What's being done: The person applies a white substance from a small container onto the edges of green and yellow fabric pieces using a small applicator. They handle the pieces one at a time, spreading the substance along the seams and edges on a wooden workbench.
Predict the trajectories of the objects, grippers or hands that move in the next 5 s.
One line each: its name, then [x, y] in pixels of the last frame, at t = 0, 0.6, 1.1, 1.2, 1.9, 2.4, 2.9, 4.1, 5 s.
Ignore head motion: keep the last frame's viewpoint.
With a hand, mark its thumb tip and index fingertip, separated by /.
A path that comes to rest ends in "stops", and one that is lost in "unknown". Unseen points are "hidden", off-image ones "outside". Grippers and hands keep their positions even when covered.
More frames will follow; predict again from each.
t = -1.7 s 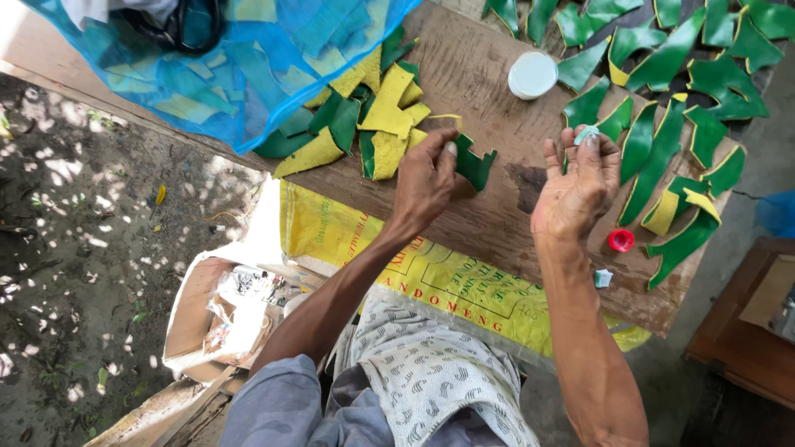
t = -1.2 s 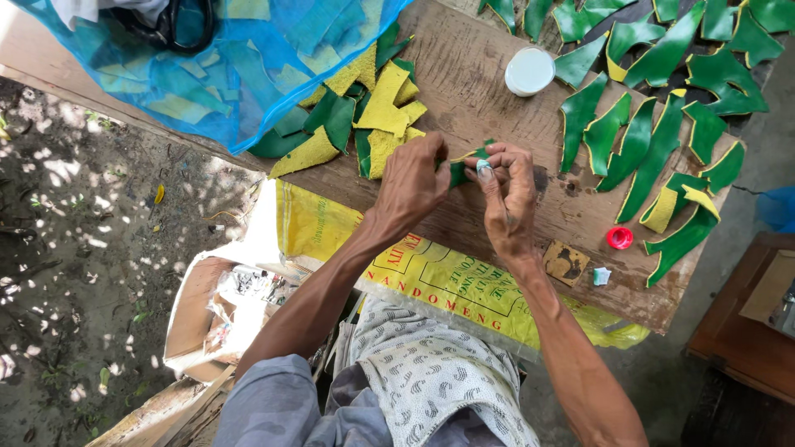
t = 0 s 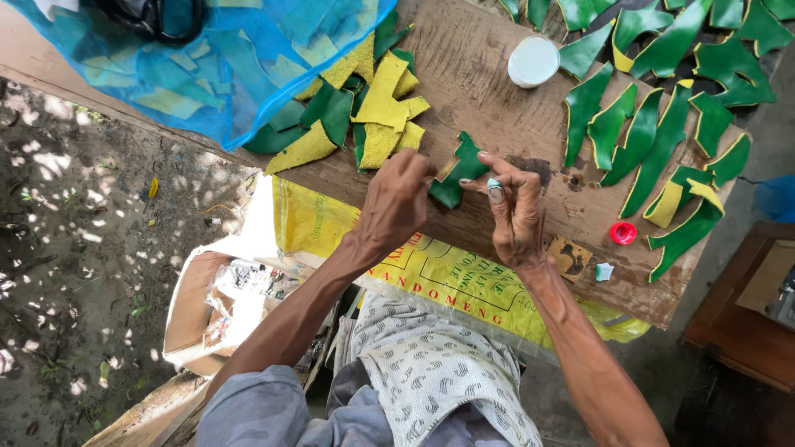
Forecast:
small pale blue sponge applicator: [494, 185] [479, 157] [499, 163] [500, 164] [517, 138] [535, 59] [536, 51] [463, 167] [472, 138]
notched green leather piece: [460, 171] [459, 170] [461, 168] [464, 170] [471, 146] [460, 151] stops
left hand: [424, 186]/[431, 171] [422, 198]/[449, 175] [423, 199]/[452, 175] [424, 201]/[450, 184] [451, 184]/[452, 171] [431, 182]/[448, 166] [431, 185]/[448, 165] [435, 178]/[451, 123] [437, 179]/[440, 117]
right hand: [494, 188]/[499, 180] [483, 156]/[484, 154] [500, 162]/[503, 157] [500, 166]/[503, 159] [521, 142]/[527, 139] [537, 65]/[537, 51] [534, 58]/[542, 43] [472, 175]/[474, 168] [476, 146]/[482, 145]

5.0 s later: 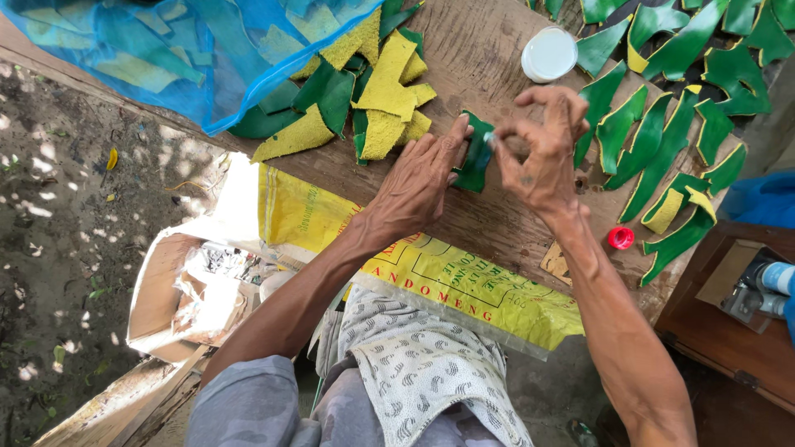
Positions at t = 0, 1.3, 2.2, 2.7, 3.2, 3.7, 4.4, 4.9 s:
small pale blue sponge applicator: [489, 138] hidden [481, 135] [481, 130] [475, 126] [476, 128] [520, 128] [513, 134]
left hand: [448, 179]/[461, 114] [431, 188]/[468, 113] [438, 190]/[463, 117] [439, 191]/[470, 149] stops
right hand: [492, 147]/[500, 146] [469, 190]/[474, 178] [482, 145]/[492, 145] [485, 138]/[497, 137] [481, 137]/[484, 129] [478, 140]/[483, 133] [522, 138]/[529, 138] [513, 144]/[524, 147]

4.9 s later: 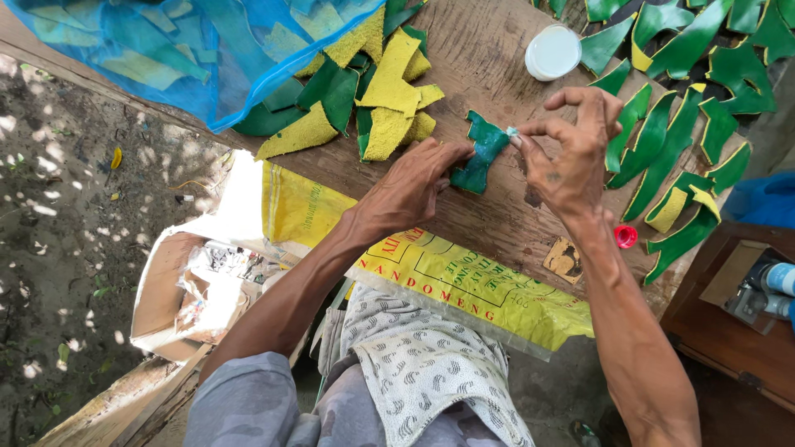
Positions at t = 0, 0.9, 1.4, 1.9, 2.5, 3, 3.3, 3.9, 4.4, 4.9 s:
small pale blue sponge applicator: [511, 132] [493, 126] [476, 153] [477, 190] [490, 131] [456, 176] [467, 172] [490, 162] [474, 193] [496, 132]
left hand: [439, 183]/[469, 151] [440, 185]/[470, 144] [438, 184]/[471, 115] stops
right hand: [511, 142]/[522, 144] [495, 145]/[502, 140] [483, 166]/[486, 159] [487, 188]/[489, 186] [494, 143]/[498, 136] [469, 190]/[469, 180] [467, 184]/[459, 174] [503, 174]/[497, 170] [488, 197]/[488, 194] [506, 140]/[504, 133]

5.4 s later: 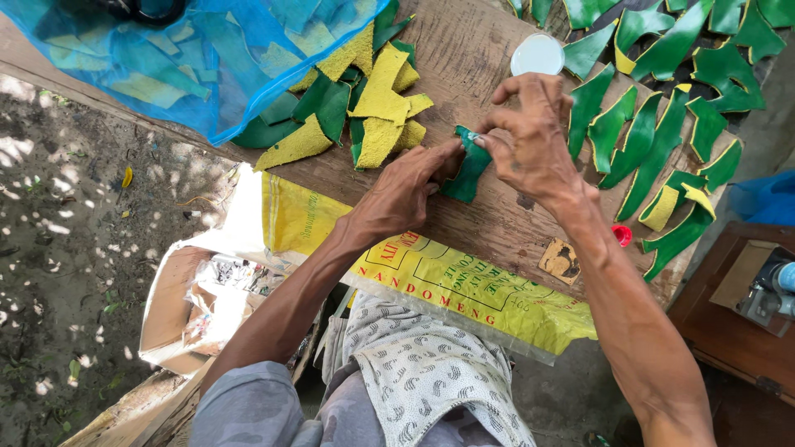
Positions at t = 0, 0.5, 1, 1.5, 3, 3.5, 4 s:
small pale blue sponge applicator: [473, 135] [462, 137] [497, 109] [550, 135] outside outside [673, 17]
notched green leather piece: [471, 165] [471, 165] [469, 158] [503, 149] hidden hidden hidden
left hand: [426, 188]/[462, 139] [427, 189]/[460, 150] [424, 189]/[455, 159] [451, 187]/[473, 159] unknown
right hand: [480, 146]/[481, 138] [471, 141]/[473, 137] [504, 120]/[509, 117] [548, 147]/[557, 139] outside [696, 4]/outside [673, 31]/[686, 22]

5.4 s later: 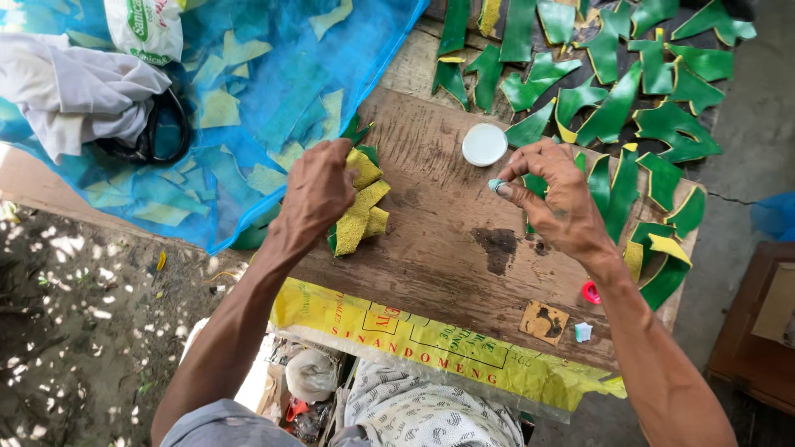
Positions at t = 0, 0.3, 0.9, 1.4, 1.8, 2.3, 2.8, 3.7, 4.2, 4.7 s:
small pale blue sponge applicator: [496, 184] [521, 184] [492, 232] [506, 142] [500, 138] [503, 130] [503, 132] [461, 230] [459, 210] [451, 204]
L-shaped green leather piece with yellow back: hidden [367, 190] [460, 234] [459, 242] stops
left hand: [355, 171]/[347, 153] [368, 183]/[362, 155] [429, 264]/[433, 229] [428, 263]/[431, 244] [430, 263]/[434, 244] [431, 258]/[437, 240] [427, 257]/[432, 241] [419, 265]/[428, 243] stops
right hand: [500, 195]/[504, 181] [521, 192]/[526, 181] [494, 241]/[500, 231] [514, 141]/[514, 143] [493, 142]/[500, 134] [502, 139]/[508, 131] [499, 139]/[508, 135] [462, 234]/[470, 238] [463, 218]/[469, 214] [454, 209]/[460, 208]

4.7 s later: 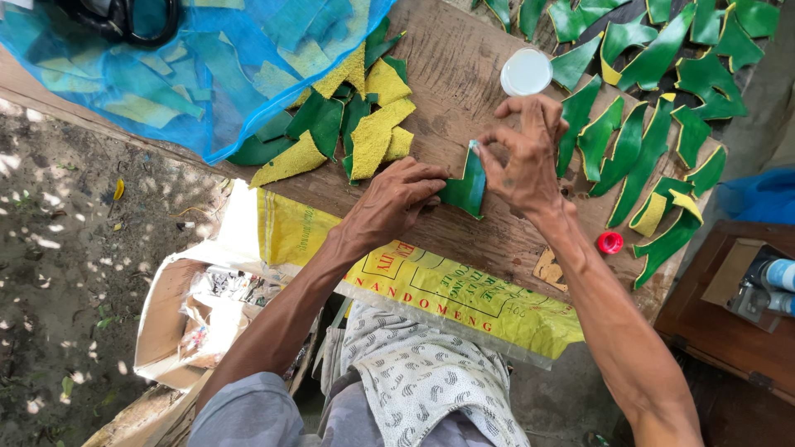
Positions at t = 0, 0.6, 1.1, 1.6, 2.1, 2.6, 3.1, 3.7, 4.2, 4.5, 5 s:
small pale blue sponge applicator: [473, 144] [467, 200] [459, 197] [444, 185] [442, 189] [451, 186] [449, 196] [536, 180] [473, 206] [489, 187] [472, 201]
left hand: [430, 206]/[442, 186] [428, 203]/[443, 184] [421, 204]/[442, 183] [425, 202]/[440, 156] [420, 198]/[442, 154] [427, 205]/[447, 150] [430, 207]/[448, 150] [430, 207]/[451, 158] stops
right hand: [475, 150]/[483, 150] [473, 208]/[475, 204] [470, 205]/[468, 196] [452, 196]/[456, 187] [448, 204]/[450, 196] [457, 195]/[458, 188] [463, 204]/[455, 204] [547, 183]/[538, 180] [476, 210]/[481, 213] [489, 195]/[497, 193] [477, 209]/[483, 209]

